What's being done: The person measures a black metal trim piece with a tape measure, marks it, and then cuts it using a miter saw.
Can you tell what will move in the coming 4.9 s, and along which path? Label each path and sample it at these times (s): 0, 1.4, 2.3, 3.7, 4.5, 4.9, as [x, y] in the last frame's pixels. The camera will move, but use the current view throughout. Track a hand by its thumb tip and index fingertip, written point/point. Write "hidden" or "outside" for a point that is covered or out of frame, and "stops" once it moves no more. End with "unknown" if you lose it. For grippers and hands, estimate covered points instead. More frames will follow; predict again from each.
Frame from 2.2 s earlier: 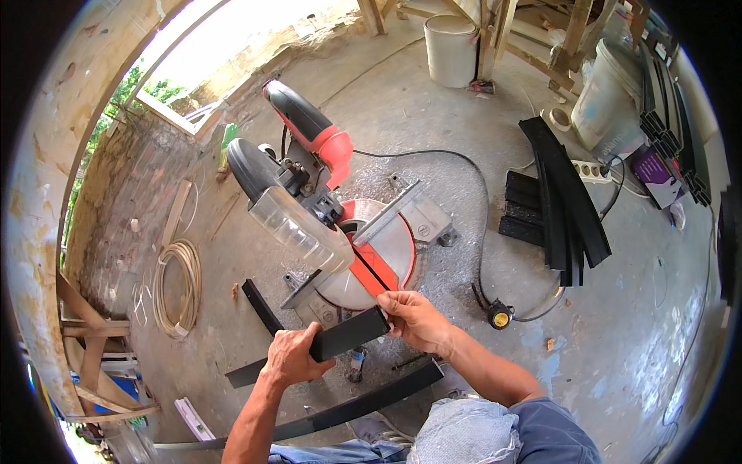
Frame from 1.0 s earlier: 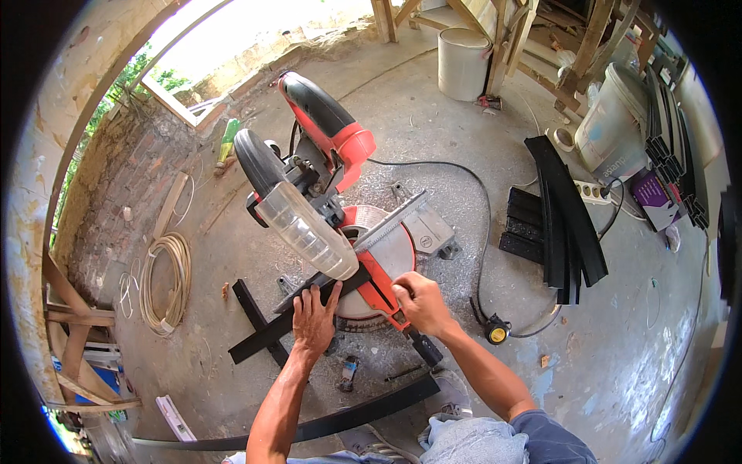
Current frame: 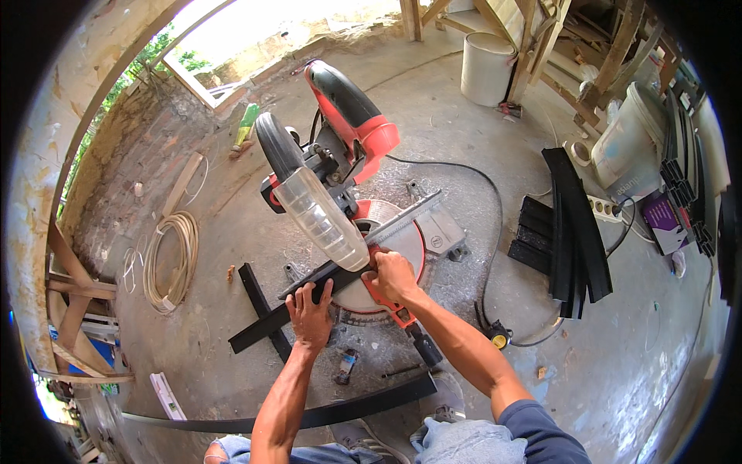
red and black miter saw: [345, 203] [345, 196] [327, 239] [354, 249] stops
left hand: [327, 301]/[332, 280] [349, 286]/[348, 267] [352, 284]/[351, 265] [356, 289]/[359, 266] [358, 287]/[360, 264] [362, 285]/[359, 266]
right hand: [364, 275]/[374, 267] [309, 75]/[338, 70] [414, 199]/[415, 138] [459, 257]/[488, 207] [460, 256]/[483, 211] [461, 249]/[463, 200]

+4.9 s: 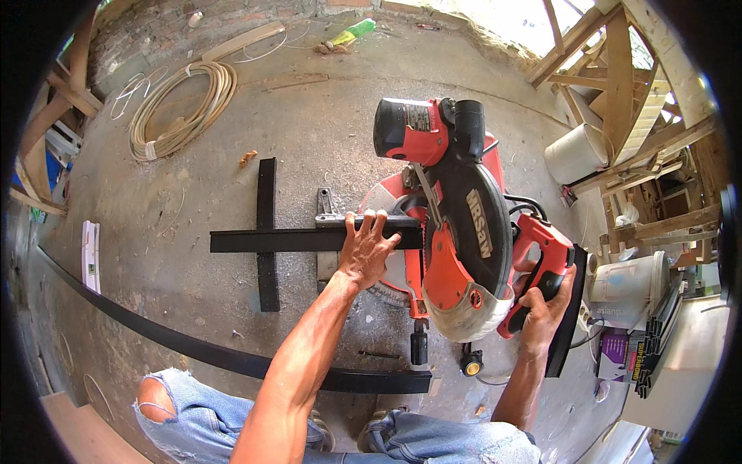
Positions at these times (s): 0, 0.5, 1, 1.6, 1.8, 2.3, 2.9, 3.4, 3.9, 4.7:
red and black miter saw: [452, 226] [450, 221] [455, 209] [455, 212] [454, 213] [454, 213] [455, 214] stops
right hand: [530, 288]/[552, 254] [545, 262]/[531, 258] [588, 218]/[549, 226] [583, 230]/[541, 239] [583, 231]/[542, 240] [583, 230]/[542, 240] [581, 236]/[542, 240] unknown

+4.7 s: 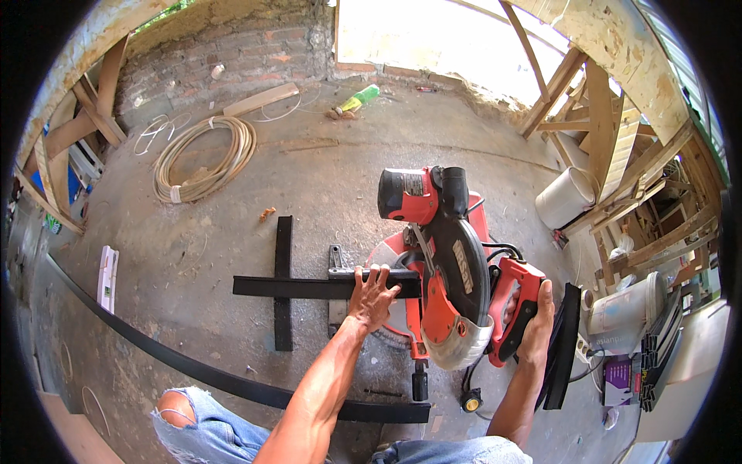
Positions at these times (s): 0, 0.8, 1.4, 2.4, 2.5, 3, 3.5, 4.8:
right hand: [554, 283]/[515, 293] [554, 285]/[514, 295] [552, 284]/[514, 296] [550, 286]/[516, 294] [549, 286]/[515, 294] [554, 289]/[512, 298] [549, 289]/[513, 297] [547, 298]/[514, 302]

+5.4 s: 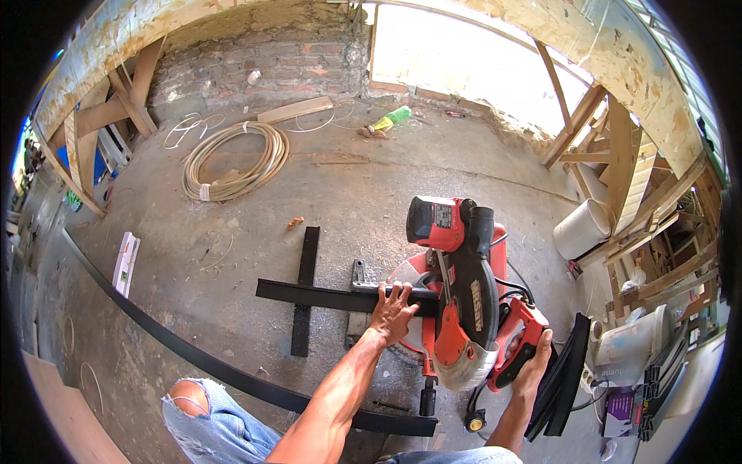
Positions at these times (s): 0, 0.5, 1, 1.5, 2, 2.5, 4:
black metal trim piece: [345, 300] [347, 301] [348, 300] [351, 299] [355, 301] [324, 288] [227, 311]
red and black miter saw: [460, 292] [460, 294] [460, 298] [474, 276] [491, 264] [474, 257] [474, 257]
black and yellow tape measure: [474, 422] [474, 422] [474, 422] [474, 422] [474, 422] [474, 422] [565, 427]
left hand: [404, 319]/[415, 307] [404, 320]/[415, 307] [405, 320]/[414, 307] [404, 319]/[411, 305] [385, 318]/[389, 300] [269, 268]/[279, 278] [151, 200]/[152, 193]
right hand: [553, 331]/[523, 332] [547, 342]/[517, 340] [544, 349]/[511, 346] [564, 248]/[542, 264] [567, 213]/[545, 211] [465, 409]/[485, 392] [536, 431]/[564, 393]

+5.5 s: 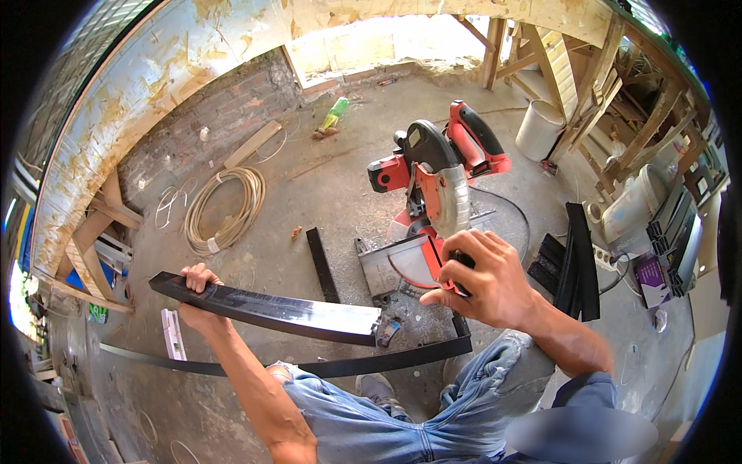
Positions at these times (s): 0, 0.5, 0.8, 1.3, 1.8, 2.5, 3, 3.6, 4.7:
black metal trim piece: [262, 311] [266, 279] [261, 284] [291, 270] [258, 265] [268, 270] [257, 279] stops
black and yellow tape measure: [461, 267] [469, 265] [457, 253] [287, 235] [352, 236] [462, 266] [438, 274] [455, 236] [458, 241]
left hand: [177, 275]/[182, 275] [163, 278]/[188, 252] [177, 263]/[200, 250] [265, 238]/[275, 230] [264, 245]/[260, 238] [198, 278]/[241, 235] [191, 281]/[232, 251] [150, 303]/[167, 292] [148, 301]/[164, 290]
right hand: [437, 286]/[455, 280] [447, 271]/[451, 259] [432, 270]/[434, 224] [278, 262]/[267, 213] [343, 264]/[337, 219] [457, 270]/[448, 259] [433, 281]/[423, 268] [447, 251]/[436, 224] [448, 253]/[442, 228]

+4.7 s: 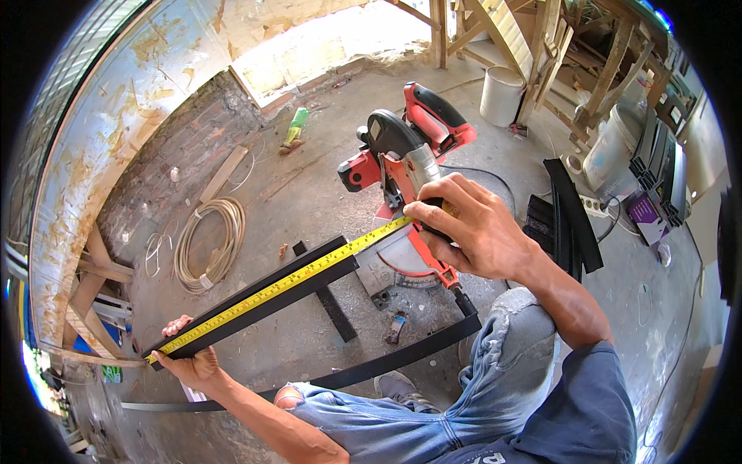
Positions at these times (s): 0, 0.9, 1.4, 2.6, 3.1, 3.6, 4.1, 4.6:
black metal trim piece: [253, 304] [252, 303] [252, 303] [246, 304] [291, 293] [322, 286] [361, 302] [315, 271]
black and yellow tape measure: [438, 220] [441, 219] [441, 219] [505, 205] hidden hidden hidden [528, 319]
left hand: [152, 348]/[165, 335] [151, 347]/[165, 334] [150, 345]/[167, 334] [208, 282]/[232, 281] [261, 256]/[286, 267] [296, 243]/[316, 259] [394, 292]/[367, 277] [232, 242]/[249, 251]
right hand: [431, 235]/[417, 211] [433, 233]/[419, 210] [433, 233]/[421, 209] [502, 206]/[500, 187] [521, 312]/[527, 305] [510, 288]/[516, 280] [509, 225]/[510, 215] [425, 283]/[431, 274]

